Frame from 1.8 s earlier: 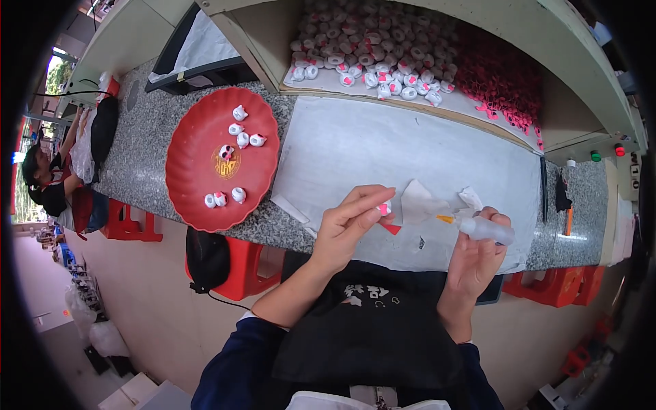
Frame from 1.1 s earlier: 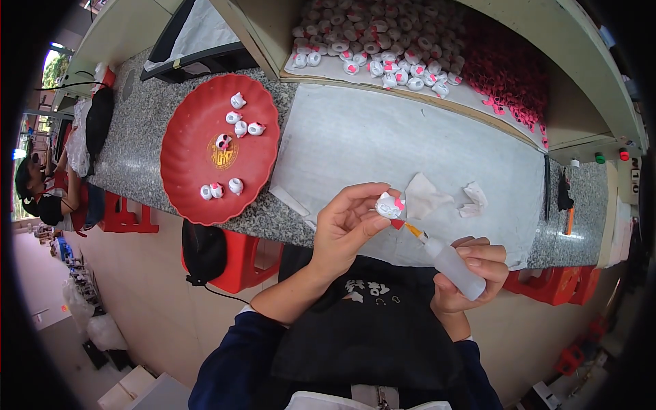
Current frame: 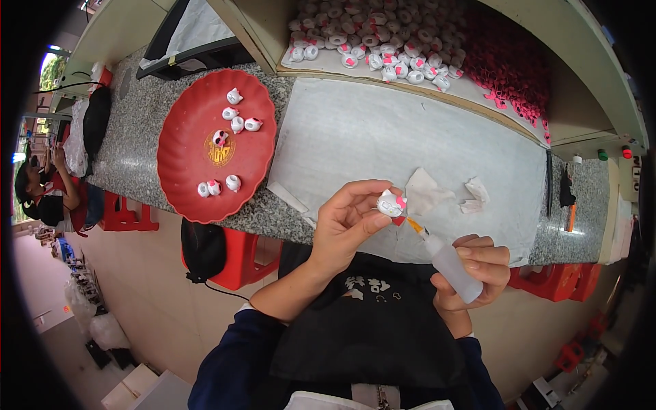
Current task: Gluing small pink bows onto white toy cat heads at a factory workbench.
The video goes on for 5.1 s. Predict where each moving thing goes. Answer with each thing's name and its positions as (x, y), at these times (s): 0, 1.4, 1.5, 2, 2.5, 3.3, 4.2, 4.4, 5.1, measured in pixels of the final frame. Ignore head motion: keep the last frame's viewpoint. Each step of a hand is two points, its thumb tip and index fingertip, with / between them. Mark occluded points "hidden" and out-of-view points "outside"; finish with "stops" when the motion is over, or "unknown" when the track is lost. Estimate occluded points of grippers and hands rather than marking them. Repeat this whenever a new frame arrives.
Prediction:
translucent glue bottle with orange nozzle: (452, 268) (455, 259) (475, 243) (489, 94) (483, 87) (449, 197) (449, 223) (447, 226) (446, 229)
white toy cat head: hidden (390, 203) (373, 192) (347, 185) (349, 183) (399, 197) (399, 210) (399, 210) (406, 221)
small pink and black toy accessory: hidden hidden hidden hidden hidden (412, 193) (402, 218) (400, 217) (404, 231)
right hand: (422, 285)/(468, 266) (432, 270)/(471, 254) (456, 249)/(487, 236) (485, 95)/(488, 84) (483, 91)/(486, 79) (414, 194)/(416, 192) (412, 218)/(418, 216) (409, 219)/(415, 217) (406, 234)/(409, 206)

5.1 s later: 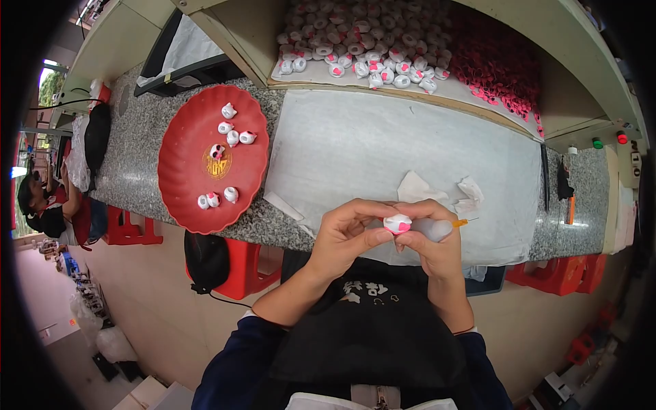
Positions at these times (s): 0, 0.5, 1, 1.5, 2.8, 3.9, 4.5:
translucent glue bottle with orange nozzle: (437, 230) (434, 229) (433, 230) (435, 223) (443, 228) (436, 217) (453, 238)
white toy cat head: (397, 223) (396, 220) (395, 219) (394, 214) (395, 214) (244, 161) (234, 183)
left hand: (385, 236)/(391, 214) (385, 232)/(387, 210) (385, 232)/(389, 206) (386, 226)/(388, 205) (384, 223)/(386, 202) (249, 167)/(242, 152) (431, 98)/(441, 91)
right hand: (397, 236)/(399, 209) (398, 233)/(399, 208) (397, 230)/(397, 207) (398, 223)/(397, 202) (408, 228)/(400, 204) (406, 219)/(407, 182) (438, 244)/(454, 206)

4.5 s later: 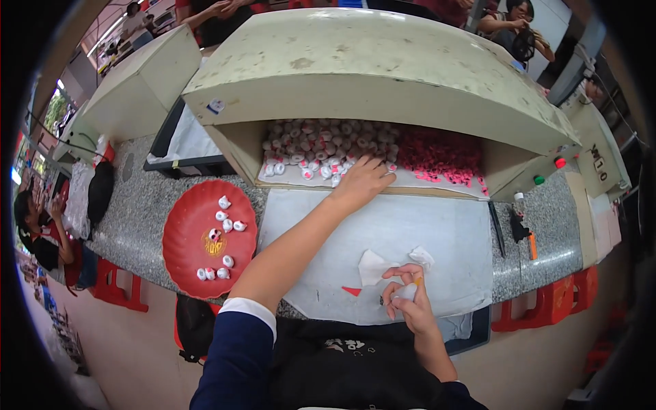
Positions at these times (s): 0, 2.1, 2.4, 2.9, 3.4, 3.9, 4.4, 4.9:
translucent glue bottle with orange nozzle: (407, 292) (391, 301) (388, 304) (389, 304) (385, 306) (404, 280) (416, 166) (431, 168)
white toy cat head: hidden (345, 273) (342, 272) (345, 274) (346, 278) (322, 263) (318, 260) (325, 261)
left hand: (382, 186)/(390, 178) (341, 282)/(339, 259) (339, 282)/(337, 258) (341, 283)/(340, 260) (345, 288)/(344, 265) (327, 275)/(324, 250) (319, 272)/(314, 248) unknown
right hand: (394, 299)/(405, 268) (371, 315)/(402, 294) (369, 316)/(399, 298) (369, 317)/(399, 299) (367, 319)/(395, 302) (389, 289)/(413, 273) (412, 171)/(420, 168) (418, 169)/(426, 160)

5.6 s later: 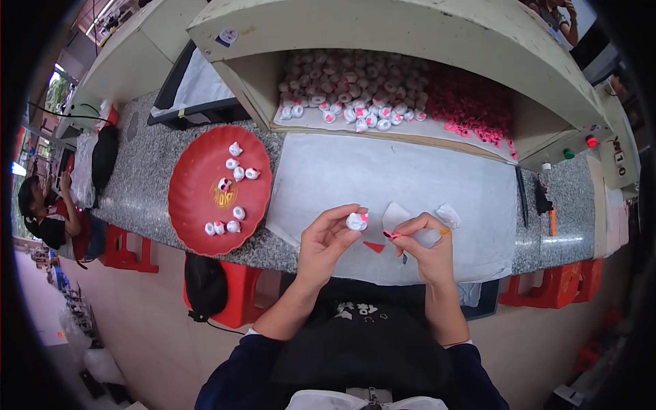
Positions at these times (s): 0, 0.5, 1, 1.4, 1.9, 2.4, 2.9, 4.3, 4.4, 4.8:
translucent glue bottle with orange nozzle: (428, 237) (412, 239) (406, 242) (397, 250) (405, 246) (406, 249) (406, 248) (412, 248) stops
white toy cat head: (357, 221) (362, 230) (364, 232) (364, 236) (369, 243) (369, 241) (370, 238) (373, 240) (374, 241) (373, 246)
small pink and black toy accessory: (391, 235) (369, 241) (367, 242) (367, 246) hidden hidden hidden hidden hidden (378, 257)
left hand: (357, 234)/(354, 206) (361, 243)/(363, 221) (366, 247)/(366, 225) (359, 248)/(363, 226) (366, 253)/(371, 236) (366, 253)/(372, 233) (366, 250)/(373, 231) (368, 252)/(375, 233) (369, 254)/(377, 232) (368, 259)/(376, 239)
right hand: (395, 238)/(401, 235) (379, 241)/(382, 237) (375, 241)/(382, 234) (367, 256)/(374, 220) (375, 255)/(376, 234) (377, 251)/(377, 232) (376, 249)/(377, 232) (383, 252)/(381, 234) (385, 252)/(381, 233) (386, 255)/(381, 239)

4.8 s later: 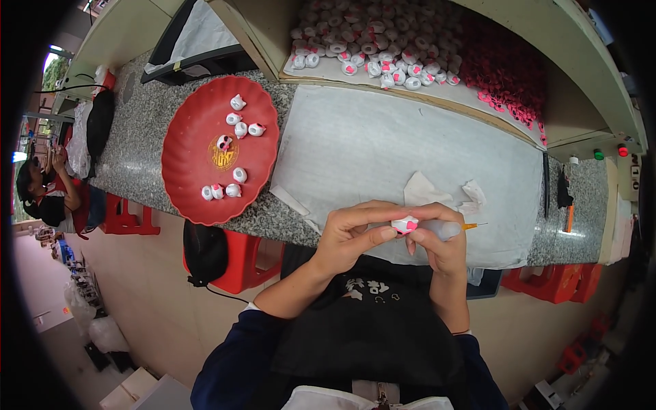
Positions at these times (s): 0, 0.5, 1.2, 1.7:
translucent glue bottle with orange nozzle: (443, 230) (440, 232) (431, 225) (460, 230)
white toy cat head: (405, 224) (399, 234) (255, 156) (202, 120)
left hand: (392, 235)/(403, 212) (394, 245)/(403, 225) (262, 162)/(256, 145) (446, 84)/(455, 79)
right hand: (412, 232)/(407, 212) (408, 240)/(405, 219) (402, 224)/(405, 192) (429, 229)/(440, 224)

